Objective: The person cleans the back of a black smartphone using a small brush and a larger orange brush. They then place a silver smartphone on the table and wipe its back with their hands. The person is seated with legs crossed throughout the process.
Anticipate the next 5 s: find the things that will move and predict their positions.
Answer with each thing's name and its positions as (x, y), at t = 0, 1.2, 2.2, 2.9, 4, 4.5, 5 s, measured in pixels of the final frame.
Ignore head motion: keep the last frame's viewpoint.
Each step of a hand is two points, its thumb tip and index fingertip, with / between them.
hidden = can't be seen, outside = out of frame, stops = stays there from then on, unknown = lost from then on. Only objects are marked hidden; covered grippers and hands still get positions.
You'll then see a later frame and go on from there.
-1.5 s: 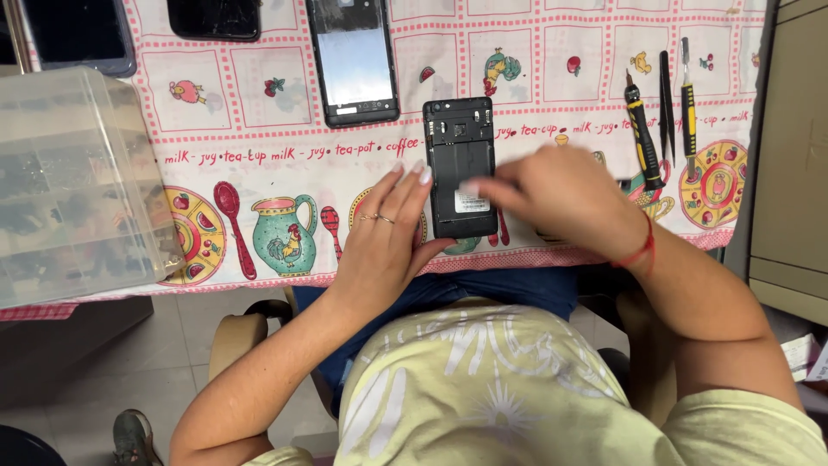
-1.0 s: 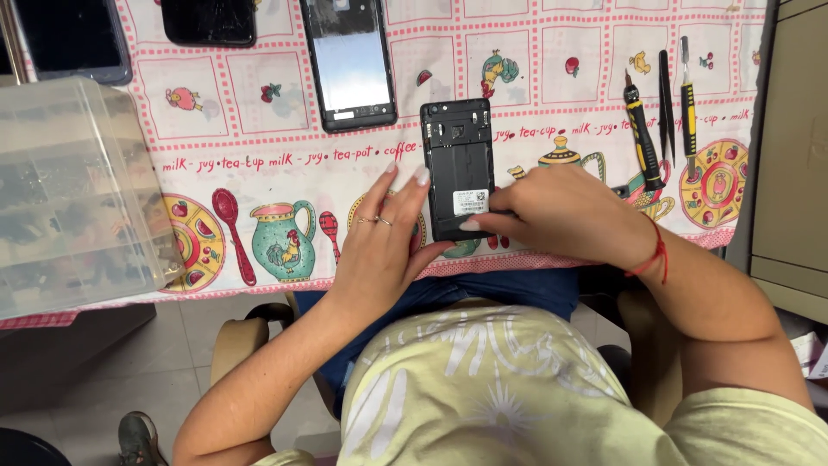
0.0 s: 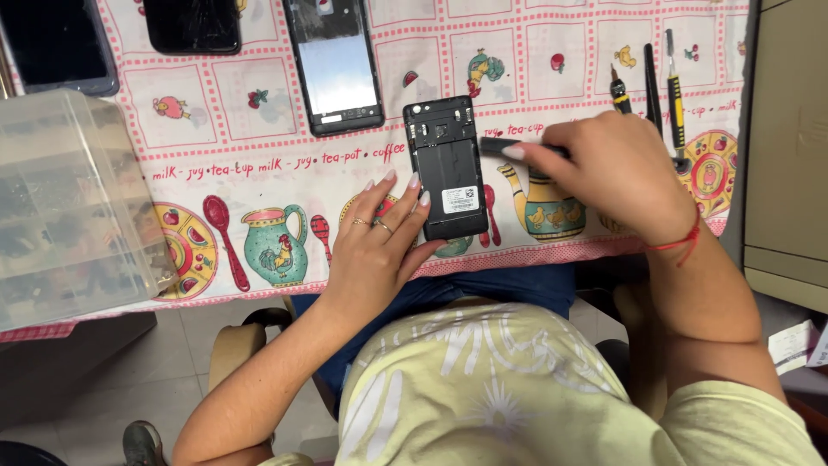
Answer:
silver phone back cover with black interior: (333, 60) (333, 60) (315, 112) (365, 125) (394, 138) (378, 127) (400, 142)
small black brush: (550, 153) (599, 132) (601, 131) (581, 156) (444, 220) (447, 215) (466, 163)
left hand: (442, 242)/(429, 200) (406, 199)/(383, 162) (360, 176)/(255, 83) (327, 150)/(353, 103) (344, 156)/(421, 159) (326, 143)/(408, 142) (342, 150)/(425, 166)
right hand: (521, 152)/(548, 161) (690, 126)/(677, 108) (592, 154)/(613, 146) (586, 170)/(595, 161) (432, 228)/(473, 225) (441, 223)/(479, 225) (425, 175)/(468, 179)

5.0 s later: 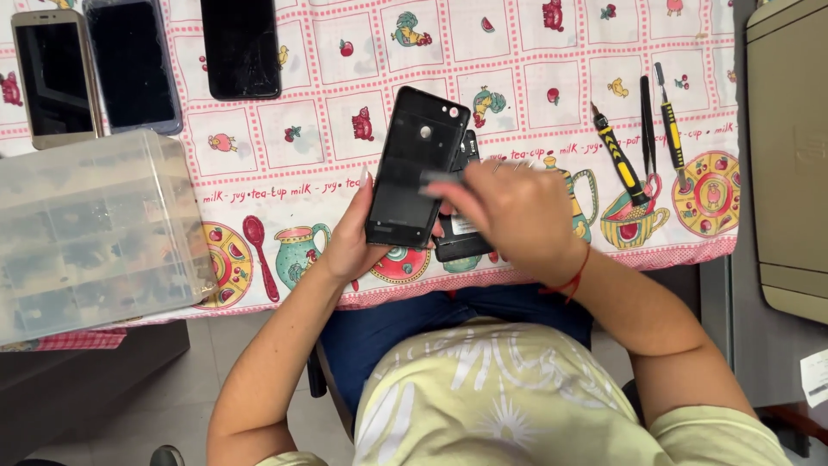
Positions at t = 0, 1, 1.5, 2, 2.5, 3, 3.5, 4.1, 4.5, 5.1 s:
silver phone back cover with black interior: (417, 168) (407, 163) (421, 173) (416, 167) (423, 170) (420, 170) (414, 169) (420, 172) (418, 170) (402, 158)
small black brush: (474, 184) (464, 240) (527, 155) (475, 233) (513, 177) (518, 141) (515, 133) (459, 198) (480, 191) (453, 234)
left hand: (366, 175)/(438, 189) (359, 172)/(430, 174) (376, 181)/(445, 193) (373, 176)/(441, 180) (380, 180)/(446, 190) (378, 182)/(442, 196) (371, 176)/(438, 188) (375, 193)/(429, 190) (372, 180)/(437, 189) (356, 169)/(424, 172)
right hand: (438, 195)/(477, 199) (451, 251)/(491, 254) (508, 164)/(548, 178) (464, 248)/(509, 254) (496, 187)/(537, 199) (497, 142)/(539, 162) (495, 135)/(535, 155) (435, 212)/(475, 219) (450, 199)/(491, 206) (441, 246)/(486, 246)

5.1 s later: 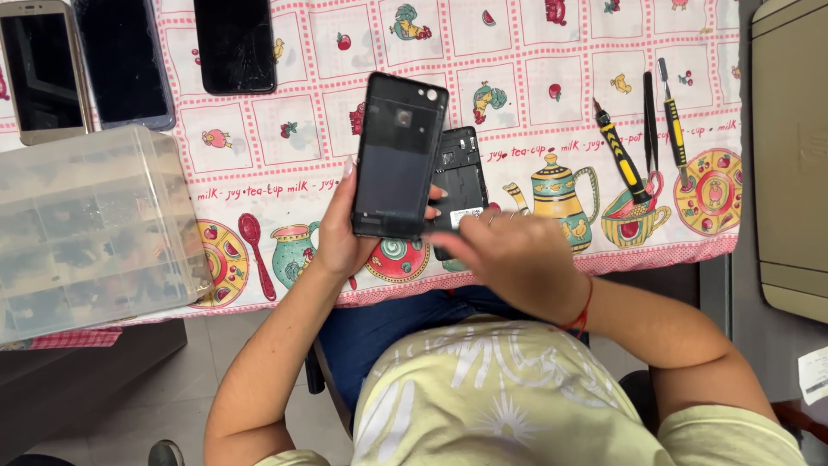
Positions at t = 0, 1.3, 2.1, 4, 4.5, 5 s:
silver phone back cover with black interior: (400, 155) (403, 159) (415, 171) (417, 165) (419, 173) (412, 158)
small black brush: (453, 234) (424, 237) (506, 129) (595, 96) stops
left hand: (353, 167)/(422, 169) (342, 171)/(422, 173) (372, 180)/(438, 191) (373, 164)/(440, 176) (374, 169)/(438, 183) (362, 161)/(436, 168)
right hand: (440, 245)/(486, 246) (406, 248)/(440, 237) (488, 135)/(529, 149) unknown

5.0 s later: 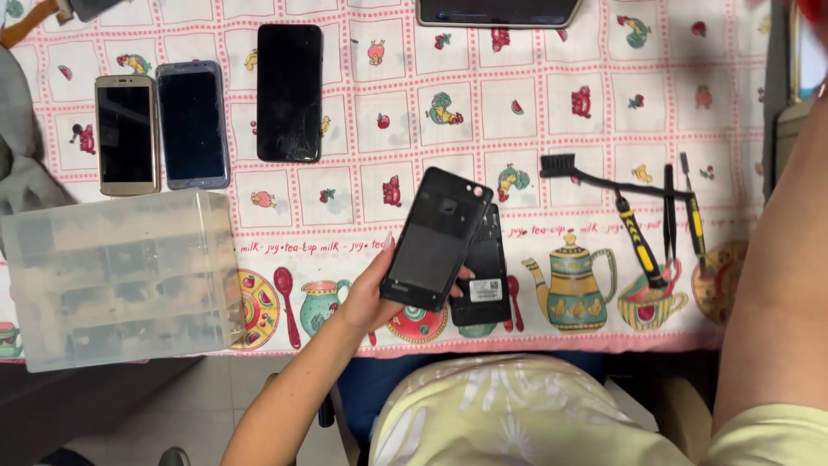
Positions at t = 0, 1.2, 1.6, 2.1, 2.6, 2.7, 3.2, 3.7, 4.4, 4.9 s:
black smartphone body with exposed back: (481, 264) (481, 264) (481, 264) (481, 264) (481, 264) (481, 264) (481, 264) (481, 264) (481, 264) (494, 286)
silver phone back cover with black interior: (436, 238) (437, 253) (441, 252) (438, 240) (435, 252) (440, 256) (431, 238) (423, 238) (360, 219) (360, 219)
orange-handled paintbrush: hidden (541, 273) (513, 325) (484, 347) (538, 275) (550, 268) (478, 362) (520, 312) (592, 227) (521, 235)
left hand: (391, 240)/(457, 247) (396, 253)/(459, 272) (398, 257)/(454, 265) (392, 244)/(450, 255) (397, 258)/(458, 274) (401, 259)/(461, 275) (388, 252)/(441, 252) (380, 251)/(446, 254) (368, 263)/(329, 231) (467, 336)/(462, 312)
right hand: outside/(754, 13) (502, 256)/(503, 234) (478, 317)/(469, 313) (459, 329)/(449, 318) (500, 252)/(493, 233) (510, 245)/(504, 228) (454, 342)/(469, 317) (496, 294)/(488, 277) (548, 213)/(539, 207) (498, 255)/(480, 242)

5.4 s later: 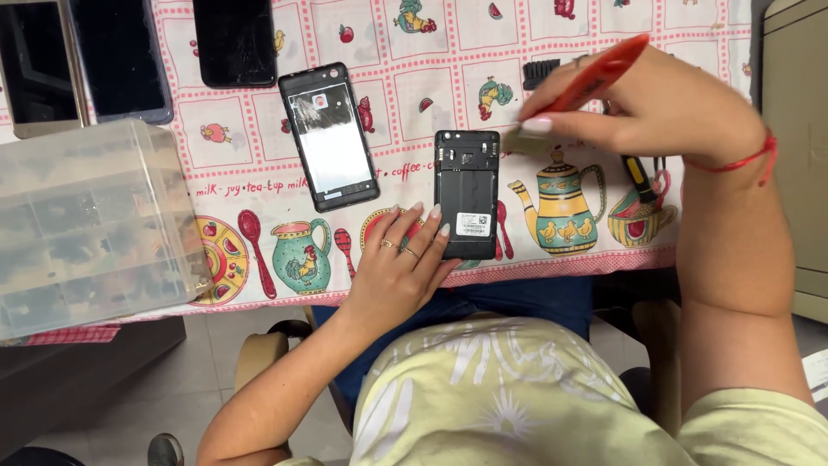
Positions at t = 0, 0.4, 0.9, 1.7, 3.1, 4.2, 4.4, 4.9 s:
orange-handled paintbrush: (573, 95) (560, 111) (520, 173) (577, 244) (496, 312) (578, 195) (547, 163) (549, 137)
left hand: (463, 258)/(446, 233) (462, 259)/(446, 234) (462, 258)/(446, 234) (461, 254)/(447, 224) (458, 274)/(437, 209) (461, 258)/(441, 205) (456, 259)/(436, 209) (372, 200)/(362, 185)
right hand: (534, 126)/(508, 120) (525, 137)/(503, 132) (485, 195)/(461, 181) (530, 258)/(506, 242) (481, 325)/(457, 308) (557, 203)/(567, 209) (538, 172)/(544, 145) (548, 137)/(551, 103)

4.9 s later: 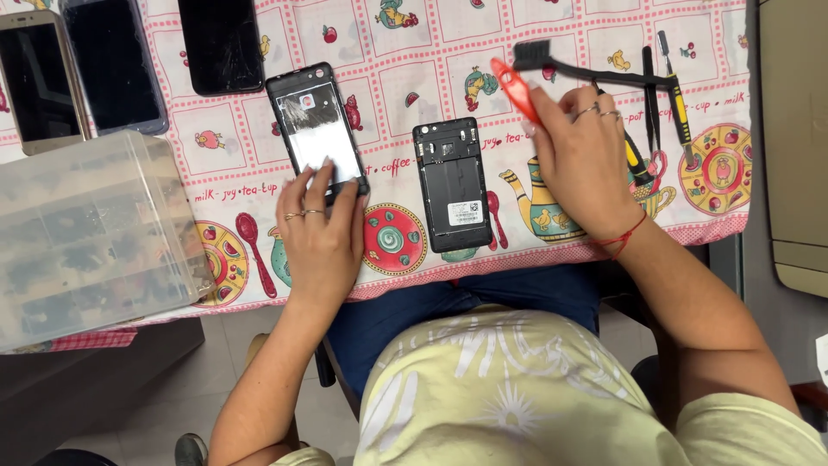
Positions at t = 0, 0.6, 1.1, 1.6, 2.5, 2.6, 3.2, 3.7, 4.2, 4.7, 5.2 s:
silver phone back cover with black interior: (317, 135) (318, 138) (327, 130) (471, 174) (457, 186) (452, 184) (458, 184) (465, 178) (467, 179) (463, 179) (470, 175)
orange-handled paintbrush: (537, 123) (575, 119) stops
left hand: (362, 196)/(352, 181) (370, 196)/(365, 172) (305, 206)/(310, 188) (429, 249)/(406, 192) (443, 256)/(439, 228) (443, 255)/(437, 228) (455, 272)/(444, 210) (448, 256)/(432, 200) (447, 211)/(425, 162) (435, 210)/(430, 165) (431, 216)/(430, 166)
right hand: (537, 123)/(538, 89) (552, 119)/(552, 90) (544, 143)/(540, 112) (502, 156)/(504, 99) (472, 173)/(468, 147) (476, 204)/(469, 186) (480, 248)/(471, 215) (485, 243)/(475, 211) (490, 242)/(478, 208) (487, 243)/(474, 209) (496, 241)/(485, 202)

